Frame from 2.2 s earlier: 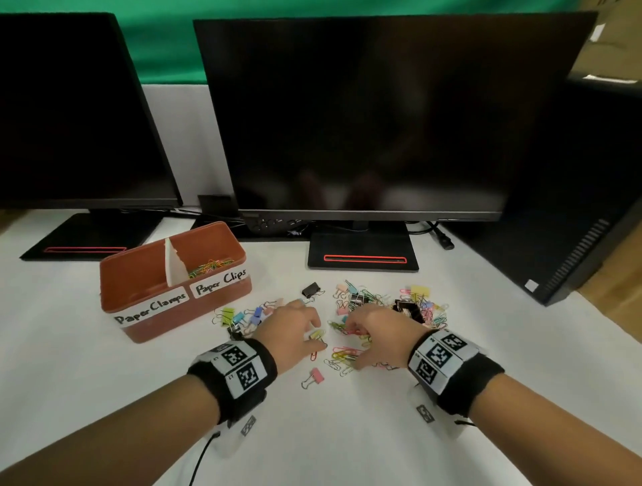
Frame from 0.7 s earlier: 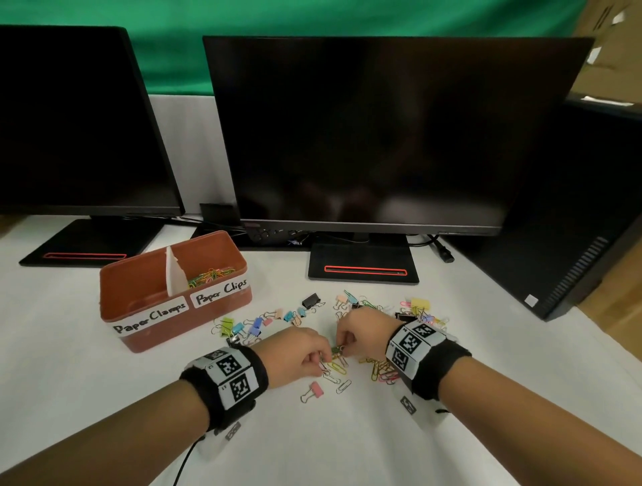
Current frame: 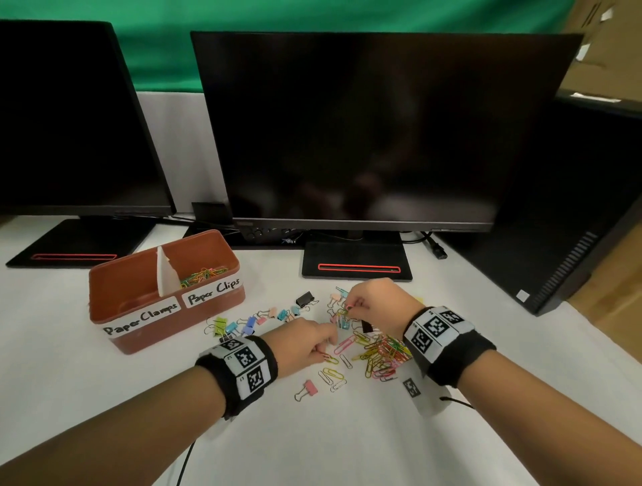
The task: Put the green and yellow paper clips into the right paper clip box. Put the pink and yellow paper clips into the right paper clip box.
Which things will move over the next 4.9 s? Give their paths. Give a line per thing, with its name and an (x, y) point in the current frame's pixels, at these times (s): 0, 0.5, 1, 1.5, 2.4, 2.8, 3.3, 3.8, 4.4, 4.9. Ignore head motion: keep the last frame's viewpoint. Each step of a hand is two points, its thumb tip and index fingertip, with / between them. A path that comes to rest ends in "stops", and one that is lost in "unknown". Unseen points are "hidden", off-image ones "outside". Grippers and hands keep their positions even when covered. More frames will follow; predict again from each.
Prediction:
yellow paper clip: (330, 359) (327, 358) (183, 242) hidden hidden hidden hidden hidden hidden hidden
green and yellow paper clips: (346, 309) (345, 291) (190, 231) hidden hidden hidden hidden hidden hidden hidden
pink and yellow paper clips: hidden hidden hidden hidden hidden hidden hidden (342, 358) (351, 365) (200, 241)
yellow and pink paper clips: hidden hidden hidden hidden (359, 347) (370, 322) (391, 318) (381, 336) (365, 340) (247, 235)
left hand: (327, 351)/(333, 345) (325, 349)/(322, 350) (183, 255)/(177, 250) (291, 317)/(291, 303) (352, 348)/(351, 343) (375, 376)/(354, 329) (360, 349)/(358, 349) (343, 356)/(350, 345) (349, 366)/(346, 369) (200, 248)/(195, 249)
right hand: (347, 307)/(343, 304) (343, 292)/(339, 288) (195, 235)/(198, 232) (304, 298)/(297, 288) (369, 350)/(369, 345) (378, 324)/(375, 320) (393, 324)/(389, 317) (389, 343)/(378, 331) (371, 338)/(374, 344) (253, 243)/(262, 248)

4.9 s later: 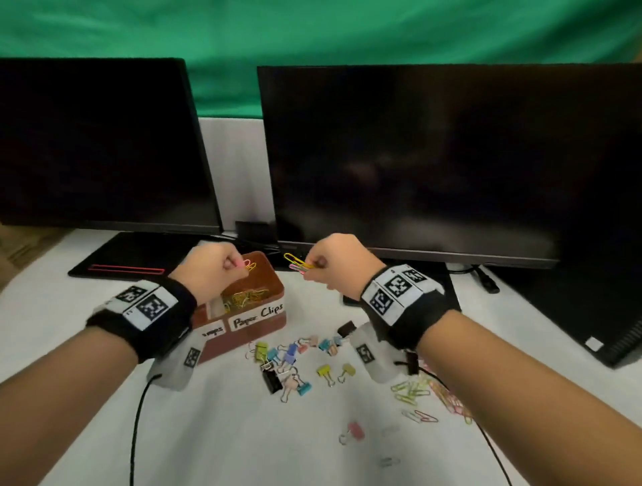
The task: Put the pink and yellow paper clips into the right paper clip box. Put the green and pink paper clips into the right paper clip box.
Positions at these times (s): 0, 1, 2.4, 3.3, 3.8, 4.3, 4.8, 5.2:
small bunch of yellow paper clips: hidden hidden (411, 387) (231, 265) hidden hidden hidden hidden
pink and white paper clips: hidden hidden (431, 386) (245, 258) hidden hidden hidden hidden
left hand: (248, 272)/(244, 273) (402, 477)/(395, 417) (406, 383)/(409, 376) (237, 277)/(230, 272) (324, 287)/(330, 261) (387, 361)/(406, 349) (370, 358)/(375, 349) (350, 348)/(347, 344)
right hand: (303, 272)/(310, 277) (462, 428)/(452, 385) (440, 385)/(440, 384) (250, 269)/(256, 267) (348, 288)/(340, 279) (425, 375)/(414, 352) (413, 348)/(406, 322) (411, 350)/(409, 331)

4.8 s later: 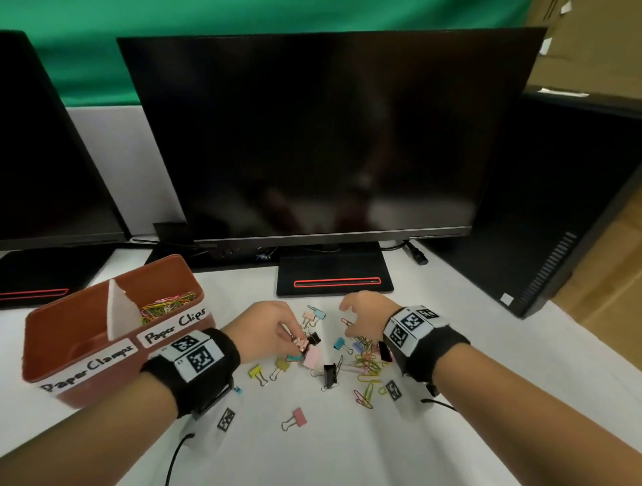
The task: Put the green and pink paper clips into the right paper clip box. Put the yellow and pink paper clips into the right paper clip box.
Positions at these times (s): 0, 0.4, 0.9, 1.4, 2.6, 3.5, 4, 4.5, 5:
green paper clip: hidden (300, 352) (300, 352) (300, 352) (297, 360) (223, 288) hidden hidden hidden
green and pink paper clips: hidden hidden hidden (342, 337) (323, 316) (297, 281) hidden hidden hidden
left hand: (301, 350)/(305, 340) (278, 344)/(275, 340) (291, 336)/(292, 327) (294, 368)/(304, 340) (283, 354)/(293, 354) (216, 291)/(220, 289) (136, 291)/(147, 272) (353, 361)/(352, 345) (361, 390)/(353, 337)
right hand: (347, 332)/(339, 306) (347, 334)/(345, 314) (342, 336)/(342, 320) (344, 341)/(346, 326) (326, 318)/(325, 310) (300, 277)/(293, 277) (171, 289)/(163, 270) (379, 339)/(372, 325) (400, 373)/(385, 336)

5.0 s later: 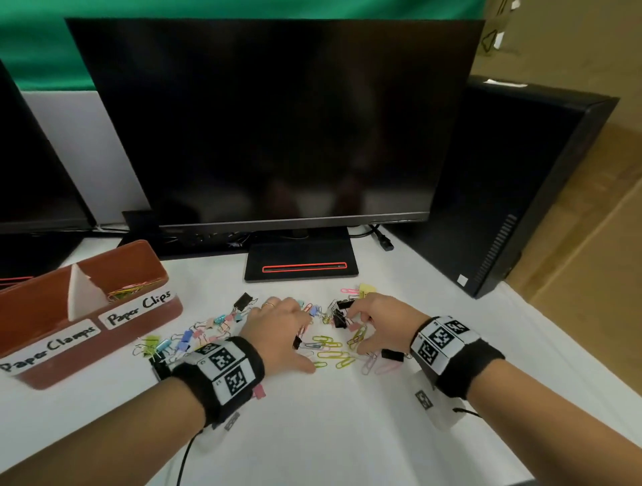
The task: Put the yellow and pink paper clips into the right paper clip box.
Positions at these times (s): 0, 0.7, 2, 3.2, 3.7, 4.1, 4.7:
pink and yellow paper clips: hidden hidden hidden hidden (331, 279) (333, 312) (339, 313)
left hand: (319, 364)/(314, 317) (324, 342)/(327, 338) (109, 274)/(109, 255) (308, 310)/(310, 298) (308, 305)/(308, 307) (311, 314)/(308, 318) (307, 312)/(304, 316)
right hand: (356, 348)/(345, 315) (347, 348)/(344, 345) (117, 272)/(121, 255) (351, 298)/(357, 297) (331, 278)/(327, 279) (337, 311)/(334, 315) (341, 319)/(340, 314)

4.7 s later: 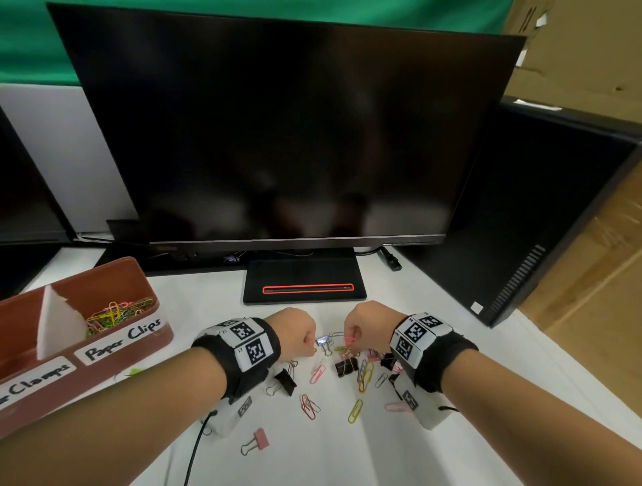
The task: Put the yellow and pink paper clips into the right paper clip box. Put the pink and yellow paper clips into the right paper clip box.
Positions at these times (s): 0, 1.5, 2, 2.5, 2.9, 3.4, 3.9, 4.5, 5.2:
pink and yellow paper clips: (348, 344) (220, 286) hidden hidden hidden hidden hidden hidden hidden
small blue binder clip: (322, 342) (322, 342) (322, 342) (322, 342) (320, 333) (317, 323) (302, 339) (303, 342) (304, 345)
left hand: (314, 343)/(310, 347) (172, 270)/(168, 275) (108, 290)/(115, 274) (330, 343)/(338, 319) (327, 345)/(326, 343) (315, 314)/(316, 314) (312, 319)/(314, 320) (327, 378)/(330, 379) (316, 398)/(315, 397)
right hand: (350, 351)/(348, 344) (228, 282)/(222, 290) (129, 294)/(130, 275) (365, 389)/(349, 385) (365, 381)/(352, 372) (354, 376)/(344, 368) (353, 372)/(345, 372) (353, 374)/(346, 374) (354, 403)/(343, 403)

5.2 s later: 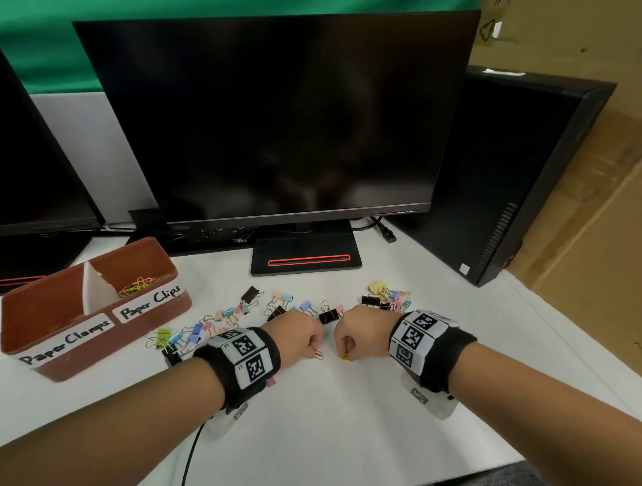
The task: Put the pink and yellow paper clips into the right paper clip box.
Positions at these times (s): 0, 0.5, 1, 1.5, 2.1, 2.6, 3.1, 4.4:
red and pink paper clips: (318, 355) (318, 352) (318, 353) (159, 252) hidden hidden hidden hidden
yellow paper clip: (346, 356) (383, 354) (382, 356) (226, 270) hidden hidden hidden hidden
pink paper clip: hidden hidden hidden hidden hidden hidden (401, 309) (388, 273)
left hand: (315, 346)/(314, 346) (316, 344)/(317, 345) (314, 344)/(314, 346) (155, 253)/(155, 258) (161, 257)/(164, 240) (379, 323)/(376, 311) (373, 321)/(369, 322) (341, 287)/(339, 291)
right hand: (348, 348)/(339, 350) (389, 349)/(382, 350) (387, 349)/(379, 351) (225, 264)/(220, 266) (176, 260)/(167, 254) (414, 295)/(402, 289) (409, 313)/(400, 303) (386, 276)/(382, 270)

